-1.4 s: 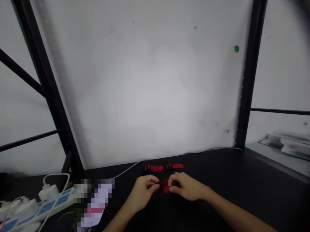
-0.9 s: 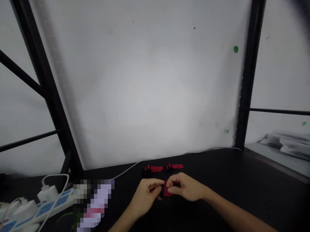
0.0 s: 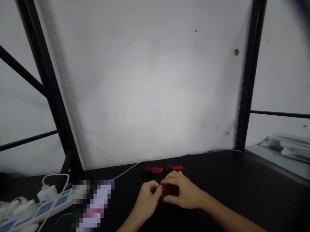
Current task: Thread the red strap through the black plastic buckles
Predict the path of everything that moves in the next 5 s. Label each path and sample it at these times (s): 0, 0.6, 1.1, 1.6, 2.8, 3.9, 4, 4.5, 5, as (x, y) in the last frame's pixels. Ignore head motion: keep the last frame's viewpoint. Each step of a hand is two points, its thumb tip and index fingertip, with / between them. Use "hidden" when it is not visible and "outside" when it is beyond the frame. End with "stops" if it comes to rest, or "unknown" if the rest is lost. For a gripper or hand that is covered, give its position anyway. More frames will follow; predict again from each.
red webbing strap: (165, 188) (160, 188) (159, 186) (163, 188) (162, 189) (169, 193) (169, 195) (165, 183) (160, 179)
black plastic buckle: (165, 189) (167, 191) (166, 190) (167, 188) (164, 188) (164, 188) (164, 187) (161, 183) (158, 183)
left hand: (163, 185)/(161, 195) (157, 176)/(154, 182) (159, 176)/(157, 178) (162, 184)/(164, 179) (166, 197)/(165, 183) (164, 190)/(167, 185) (165, 191)/(169, 191) (164, 184)/(168, 179) (163, 188)/(158, 177)
right hand: (166, 199)/(161, 185) (170, 194)/(168, 190) (168, 197)/(169, 192) (169, 184)/(170, 181) (166, 184)/(168, 182) (171, 198)/(173, 193) (169, 190)/(171, 188) (165, 184)/(167, 189) (164, 180)/(165, 188)

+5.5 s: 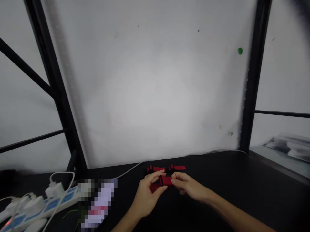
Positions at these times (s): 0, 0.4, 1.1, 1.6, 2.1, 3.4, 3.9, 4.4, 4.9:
red webbing strap: (165, 181) (168, 178) (176, 166) stops
red webbing strap: hidden hidden (169, 185) (164, 185) (165, 192) (165, 190) (166, 190) (166, 194) (159, 203)
black plastic buckle: (158, 182) (156, 182) (168, 168) stops
black plastic slider buckle: hidden hidden hidden hidden hidden (173, 187) (172, 187) (167, 193) (172, 198)
left hand: (165, 188)/(166, 174) (161, 183)/(164, 171) (166, 172)/(168, 169) (154, 187)/(152, 186) (164, 200)/(168, 192) (164, 197)/(167, 190) (164, 198)/(167, 190) (166, 204)/(168, 186) (176, 211)/(178, 197)
right hand: (169, 180)/(173, 185) (172, 174)/(173, 175) (180, 166)/(180, 164) (181, 184)/(179, 177) (169, 204)/(168, 185) (173, 195)/(172, 184) (173, 196)/(172, 184) (171, 202)/(169, 191) (175, 197)/(171, 192)

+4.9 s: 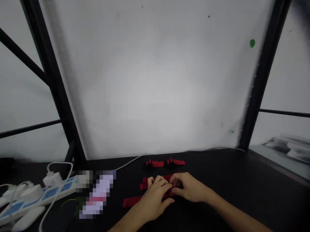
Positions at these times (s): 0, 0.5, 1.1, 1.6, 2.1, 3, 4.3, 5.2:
red webbing strap: (157, 196) (168, 189) (167, 187) (167, 189) (168, 190) (159, 181) (164, 195) (165, 185)
black plastic slider buckle: (170, 192) (165, 190) (163, 189) (163, 190) (165, 189) (163, 180) hidden hidden
black plastic buckle: hidden hidden hidden hidden hidden hidden (149, 197) (157, 186)
left hand: (174, 204)/(176, 191) (169, 204)/(169, 187) (169, 202)/(168, 177) (170, 202)/(168, 177) (170, 200)/(168, 178) (164, 187)/(162, 175) (150, 208)/(152, 194) (160, 182)/(162, 181)
right hand: (174, 191)/(170, 186) (173, 195)/(174, 193) (172, 192)/(171, 194) (172, 194)/(171, 195) (166, 185)/(170, 183) (167, 194)/(164, 181) (162, 205)/(159, 195) (166, 185)/(165, 185)

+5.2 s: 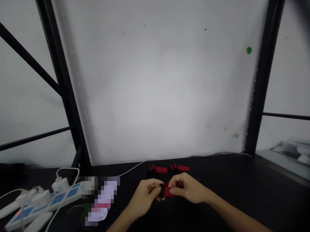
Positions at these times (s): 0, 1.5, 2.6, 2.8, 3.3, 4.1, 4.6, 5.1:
red webbing strap: (169, 191) (162, 189) (168, 195) (167, 194) (162, 192) (171, 196) (169, 198) (167, 189)
black plastic buckle: (162, 191) (167, 193) (170, 194) (168, 194) (165, 192) (164, 190) (164, 188) (164, 188)
left hand: (164, 188)/(166, 187) (165, 186)/(162, 182) (168, 196)/(168, 189) (165, 202)/(170, 189) (167, 200)/(167, 191) (165, 197)/(169, 185) (167, 195)/(174, 191) (165, 191)/(170, 187)
right hand: (170, 191)/(169, 191) (169, 196)/(169, 196) (169, 193)/(172, 199) (168, 190)/(172, 198) (166, 187)/(168, 187) (177, 207)/(175, 200) (167, 190)/(169, 193) (167, 194)/(167, 194)

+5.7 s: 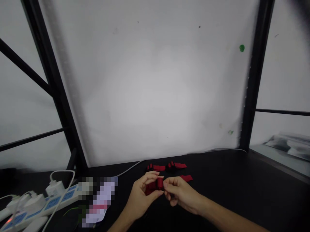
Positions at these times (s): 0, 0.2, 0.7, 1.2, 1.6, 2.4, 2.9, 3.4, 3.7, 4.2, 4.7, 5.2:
red webbing strap: (157, 185) (156, 187) (160, 178) (154, 166) (157, 167) stops
red webbing strap: hidden hidden hidden (161, 187) (161, 187) (163, 195) (167, 196) (159, 194) (158, 196) (165, 191) (165, 196) (162, 201)
black plastic slider buckle: hidden hidden (158, 179) (152, 166) stops
black plastic buckle: (154, 185) (152, 184) (148, 183) (147, 168) stops
black plastic slider buckle: hidden hidden hidden hidden hidden hidden hidden hidden (179, 205) (176, 186) (171, 194) (173, 199)
left hand: (161, 193)/(160, 180) (161, 193)/(162, 179) (153, 185)/(157, 173) (147, 168)/(150, 163) (150, 177)/(152, 173) (153, 203)/(154, 191) (170, 203)/(170, 197) (160, 199)/(163, 189) (166, 198)/(167, 194) (164, 189)/(165, 191) (165, 192)/(167, 191) (177, 211)/(175, 198)
right hand: (161, 183)/(165, 194) (162, 183)/(166, 191) (163, 175)/(164, 175) (157, 164)/(157, 164) (167, 171)/(167, 169) (173, 193)/(172, 186) (170, 194)/(169, 186) outside/(173, 214) (180, 219)/(175, 201) (179, 196)/(175, 184) (176, 205)/(168, 191) (175, 198)/(172, 191)

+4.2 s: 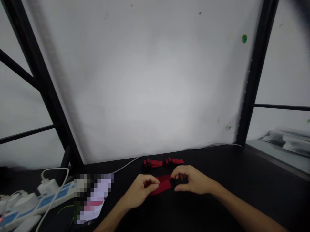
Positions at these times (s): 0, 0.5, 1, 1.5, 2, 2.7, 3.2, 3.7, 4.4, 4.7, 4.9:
red webbing strap: (161, 188) (161, 192) (158, 197) (169, 196) (164, 191) (166, 184) (173, 185) (172, 188) (163, 189) (162, 189) (160, 188)
black plastic slider buckle: (173, 183) (167, 190) (169, 195) (163, 194) (164, 192) (162, 185) (183, 182) hidden hidden hidden hidden
black plastic buckle: hidden hidden hidden hidden hidden hidden hidden (141, 197) (155, 190) (158, 188) (158, 187)
left hand: (160, 186)/(161, 187) (162, 189)/(163, 187) (173, 207)/(172, 194) (167, 203)/(169, 192) (167, 202)/(168, 194) (162, 192)/(164, 182) (135, 212)/(131, 199) (142, 205)/(145, 195) (156, 198)/(162, 186) (160, 195)/(165, 183) (157, 183)/(157, 186)
right hand: (176, 192)/(172, 180) (172, 201)/(165, 188) (171, 195)/(168, 187) (176, 198)/(175, 196) (169, 194)/(167, 193) (172, 182)/(172, 182) (189, 176)/(185, 176) (159, 196)/(157, 191) (164, 188)/(162, 191) (161, 187)/(163, 190) (160, 186)/(163, 189)

